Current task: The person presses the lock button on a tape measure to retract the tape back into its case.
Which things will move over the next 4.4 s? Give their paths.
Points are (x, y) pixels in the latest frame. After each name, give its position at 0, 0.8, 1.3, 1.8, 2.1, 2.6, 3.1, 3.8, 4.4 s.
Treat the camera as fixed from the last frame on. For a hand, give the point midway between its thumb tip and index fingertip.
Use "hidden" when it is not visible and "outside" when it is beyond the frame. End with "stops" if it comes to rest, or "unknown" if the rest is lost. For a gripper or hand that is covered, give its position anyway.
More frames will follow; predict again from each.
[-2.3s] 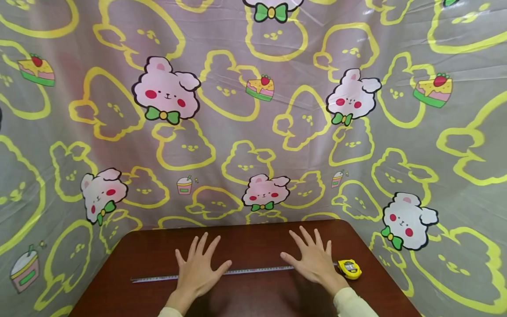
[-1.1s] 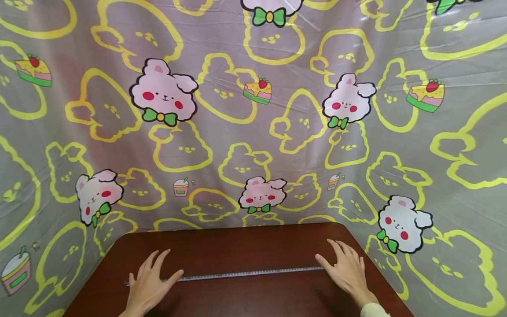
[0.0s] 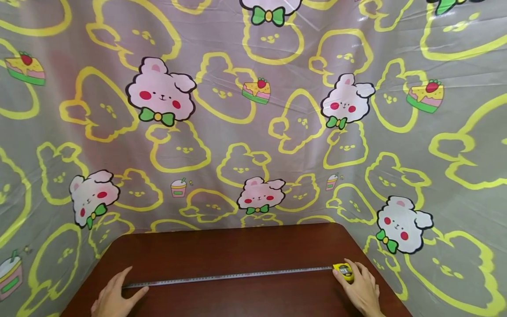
yellow tape measure: (343, 272) (342, 271) (343, 271) (346, 269) (349, 268) (351, 263) (354, 256) (354, 243) (356, 241)
left hand: (138, 278) (127, 289) (125, 286) (124, 283) (124, 280) (118, 273) (112, 265) (109, 255) (108, 248)
right hand: (341, 266) (337, 269) (339, 269) (342, 269) (345, 266) (346, 259) (347, 252) (347, 239) (348, 236)

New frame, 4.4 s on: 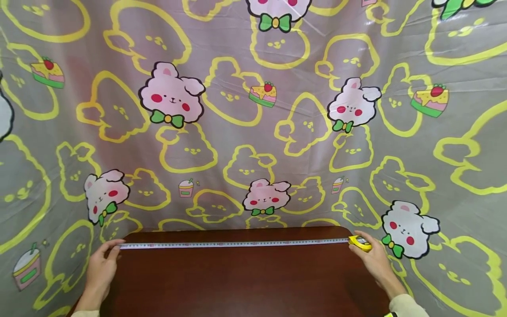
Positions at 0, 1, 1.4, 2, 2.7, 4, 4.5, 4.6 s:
yellow tape measure: (360, 243) (361, 244) (359, 245) (353, 246) (344, 246) (334, 248) (328, 248) (327, 248)
left hand: (118, 244) (122, 245) (124, 245) (131, 247) (140, 246) (152, 245) (156, 245) (157, 245)
right hand: (353, 239) (354, 240) (352, 241) (346, 243) (336, 243) (326, 245) (320, 246) (319, 246)

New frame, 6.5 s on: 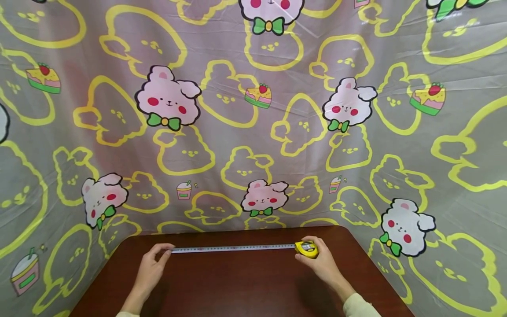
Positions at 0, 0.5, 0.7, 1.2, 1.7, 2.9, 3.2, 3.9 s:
yellow tape measure: (307, 249) (304, 250) (302, 250) (299, 250) (298, 249) (292, 250) (290, 250) (286, 252)
left hand: (171, 249) (175, 248) (177, 249) (181, 249) (185, 249) (194, 250) (197, 250) (201, 251)
right hand: (298, 249) (295, 250) (294, 250) (292, 250) (289, 250) (283, 249) (282, 250) (278, 252)

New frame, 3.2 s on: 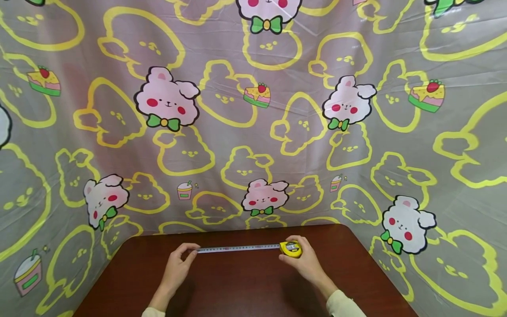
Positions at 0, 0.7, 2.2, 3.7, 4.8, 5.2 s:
yellow tape measure: (291, 249) (286, 251) (274, 254) (264, 257) (255, 258) (256, 259)
left hand: (198, 250) (201, 251) (219, 252) (232, 254) (245, 253) (244, 251)
right hand: (283, 249) (278, 251) (266, 254) (256, 258) (246, 260) (248, 260)

